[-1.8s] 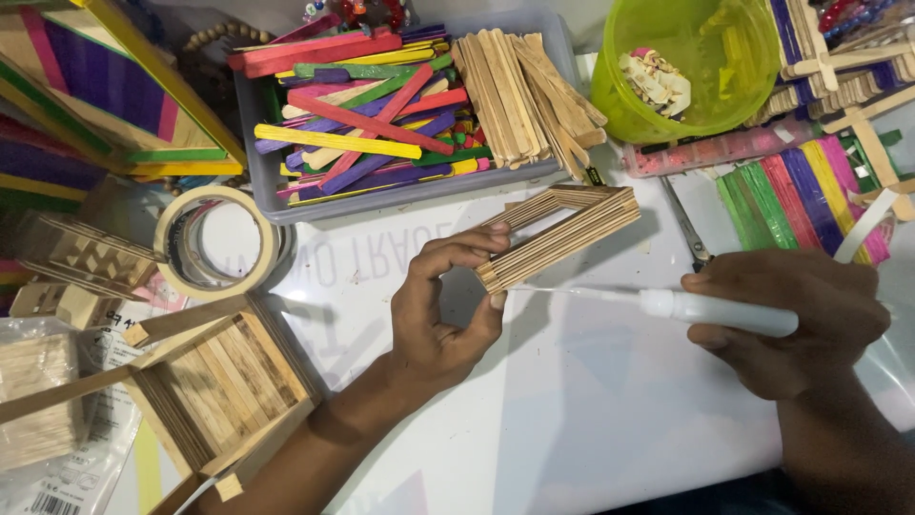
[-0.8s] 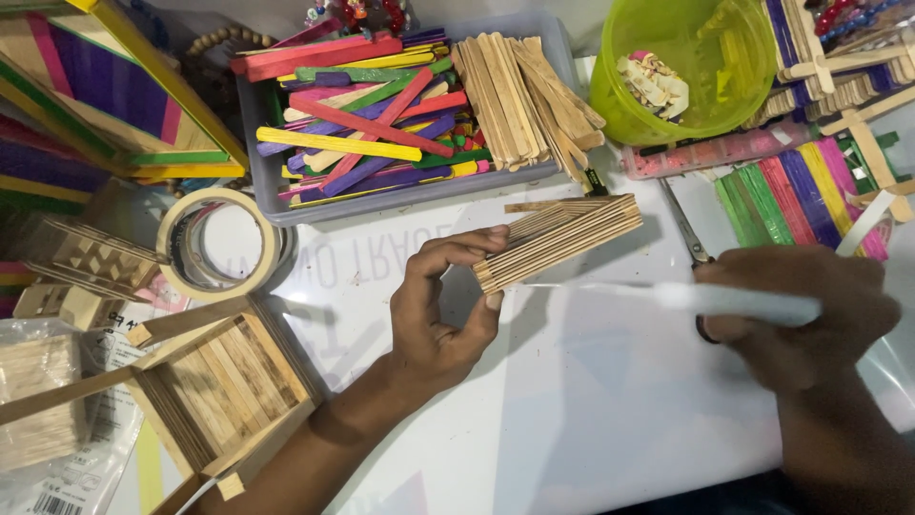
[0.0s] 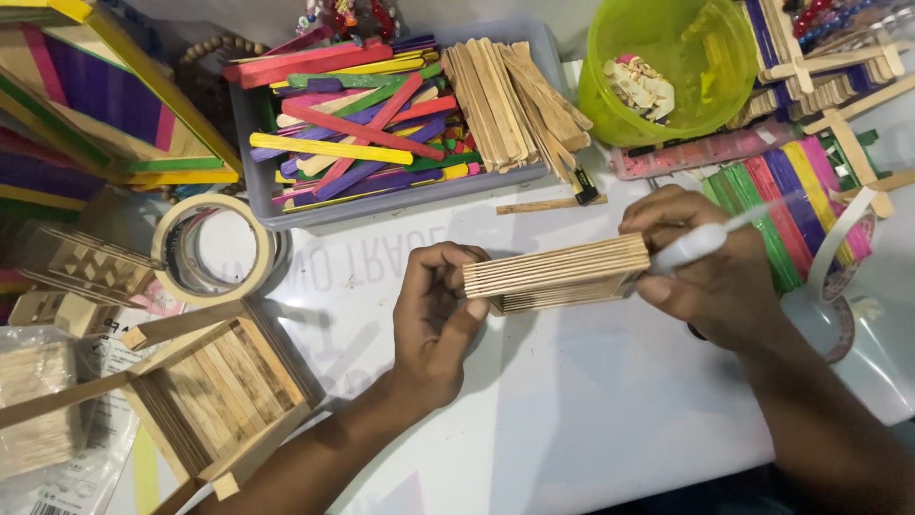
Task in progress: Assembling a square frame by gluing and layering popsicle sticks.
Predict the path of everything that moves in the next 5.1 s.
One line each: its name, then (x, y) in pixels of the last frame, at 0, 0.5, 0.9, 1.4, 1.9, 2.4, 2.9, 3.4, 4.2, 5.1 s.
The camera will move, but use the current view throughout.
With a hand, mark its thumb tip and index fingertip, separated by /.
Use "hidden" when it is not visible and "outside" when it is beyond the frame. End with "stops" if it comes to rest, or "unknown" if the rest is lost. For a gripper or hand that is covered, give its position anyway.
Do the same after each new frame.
square popsicle stick frame: (558, 275) (601, 312) (591, 384) (572, 273) (560, 274) (550, 245) stops
white glue bottle: (692, 246) (730, 224) (630, 290) (807, 211) (717, 262) (695, 302) stops
left hand: (479, 300)/(469, 267) (478, 287)/(503, 271) (561, 344)/(557, 305) (507, 312)/(506, 274) (490, 303)/(492, 267) (484, 289)/(481, 256) (483, 288)/(479, 257) (487, 289)/(484, 259) stops
right hand: (636, 282)/(633, 231) (665, 252)/(654, 240) (573, 332)/(578, 314) (776, 223)/(819, 189) (687, 295)/(719, 243) (663, 331)/(691, 275) (661, 327)/(690, 277) stops

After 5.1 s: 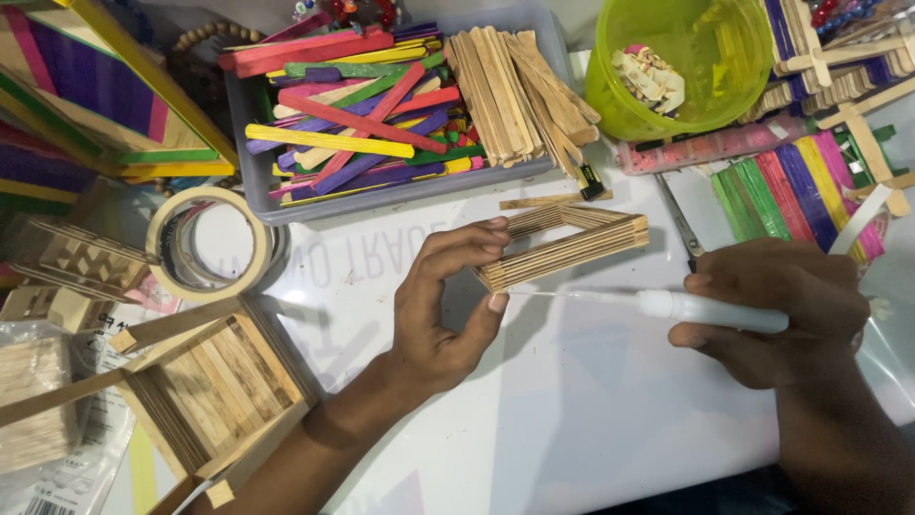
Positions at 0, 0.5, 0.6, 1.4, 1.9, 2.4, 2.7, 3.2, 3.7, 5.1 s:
square popsicle stick frame: (562, 246) (562, 246) (562, 246) (549, 275) (546, 297) (538, 307) (525, 294) (468, 294) (411, 298) (408, 296)
white glue bottle: (706, 310) (707, 309) (705, 308) (853, 153) (674, 179) stops
left hand: (498, 291)/(491, 256) (496, 291)/(493, 256) (498, 291)/(491, 256) (471, 266)/(468, 215) (476, 259)/(485, 214) (489, 257)/(481, 209) (472, 246)/(467, 194) (575, 362)/(569, 353) (508, 328)/(527, 320) (533, 324)/(546, 246)
right hand: (670, 327)/(698, 277) (667, 327)/(701, 276) (667, 325)/(702, 274) (827, 161)/(845, 133) (652, 202)/(696, 205) (670, 199)/(703, 171) (700, 231)/(717, 197) (585, 318)/(547, 301) (603, 232)/(611, 161) (595, 349)/(583, 316)

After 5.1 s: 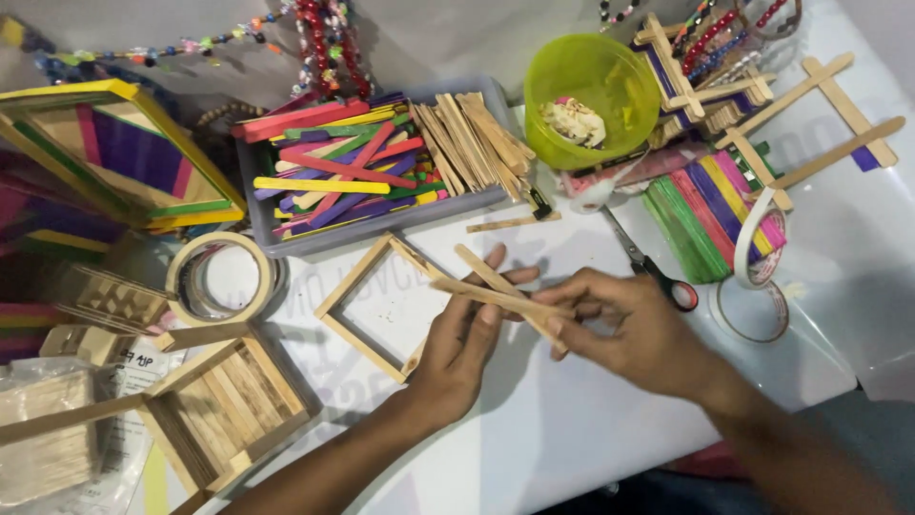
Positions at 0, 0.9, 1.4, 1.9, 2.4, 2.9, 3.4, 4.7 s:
bunch of plain popsicle sticks: (503, 298) (492, 250) (460, 256) stops
few plain popsicle sticks: hidden hidden hidden (461, 100) (480, 250) (477, 244) hidden hidden
plain popsicle stick: hidden hidden hidden hidden hidden (549, 334) (559, 378) (511, 320)
trimmed plain popsicle stick: (512, 222) (512, 222) (512, 222) (512, 222) (512, 222) (512, 222) (511, 222) (550, 275)
left hand: (493, 309)/(501, 251) (536, 341)/(536, 339) (528, 340)/(534, 341) (527, 338)/(536, 339) (536, 343)/(540, 349) (559, 363)/(543, 310) (550, 381)/(548, 384) (512, 323)/(534, 319)
right hand: (550, 331)/(538, 306) (519, 271)/(530, 256) (441, 189)/(464, 136) (483, 124)/(490, 110) (513, 272)/(519, 262) (563, 346)/(560, 331) (508, 281)/(507, 242) (663, 317)/(648, 274)

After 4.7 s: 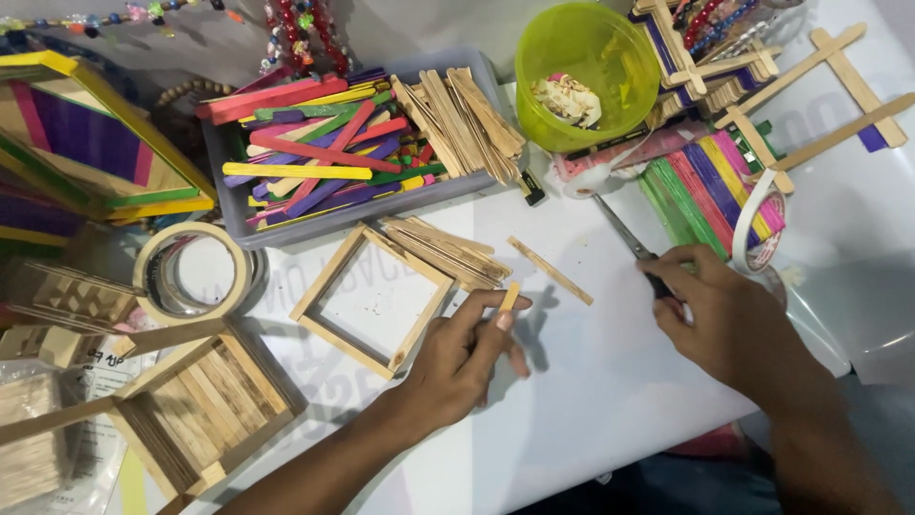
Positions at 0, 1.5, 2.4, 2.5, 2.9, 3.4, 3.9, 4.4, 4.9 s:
black and red scissors: (646, 260) (552, 316) (547, 319) (549, 320) (597, 176) (603, 112) (619, 293) (623, 279) (617, 260)
plain popsicle stick: (503, 312) (501, 300) (503, 307) (504, 308) (513, 323) (506, 363) (515, 312) (518, 349) (487, 321)
trimmed plain popsicle stick: (550, 270) (550, 270) (550, 270) (550, 270) (550, 270) (550, 270) (550, 270) (550, 270) (521, 275)
left hand: (504, 316)/(526, 310) (511, 301)/(523, 302) (511, 307)/(520, 316) (511, 310)/(522, 316) (519, 324)/(544, 301) (515, 331)/(517, 316) (487, 306)/(454, 306) (505, 324)/(493, 318) (466, 287)/(479, 259)
right hand: (659, 304)/(644, 260) (571, 381)/(540, 280) (565, 390)/(535, 288) (566, 393)/(538, 287) (580, 236)/(603, 127) (573, 155)/(611, 81) (618, 372)/(613, 282) (647, 302)/(632, 290) (539, 303)/(534, 280)

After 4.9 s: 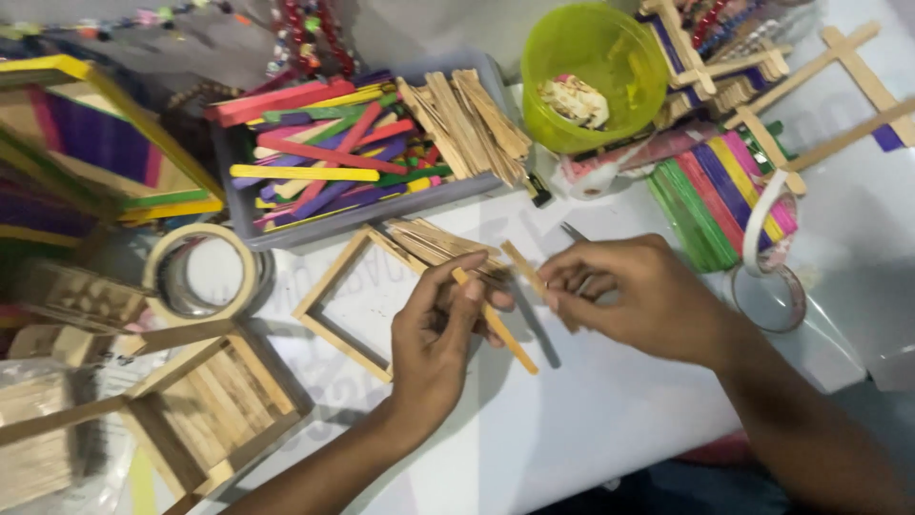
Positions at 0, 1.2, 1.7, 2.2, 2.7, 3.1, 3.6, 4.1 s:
black and red scissors: (578, 236) (578, 236) (578, 236) (578, 236) (578, 236) (578, 236) (578, 236) (631, 279)
plain popsicle stick: (495, 320) (482, 298) (479, 292) (469, 275) (554, 290) (546, 326) (543, 315) (471, 291)
trimmed plain popsicle stick: (529, 275) (485, 298) (482, 295) (475, 278) (557, 288) (550, 322) (547, 314) (473, 295)
left hand: (473, 286)/(487, 258) (463, 301)/(452, 278) (429, 278)/(416, 266) (415, 270)/(401, 267) (512, 309)/(522, 308) (542, 333)/(546, 341) (528, 321)/(541, 339) (455, 257)/(486, 267)
right hand: (547, 303)/(542, 280) (509, 320)/(496, 305) (511, 343)/(499, 297) (523, 310)/(508, 281) (603, 285)/(588, 271) (570, 328)/(551, 308) (586, 332)/(552, 270) (658, 330)/(635, 283)

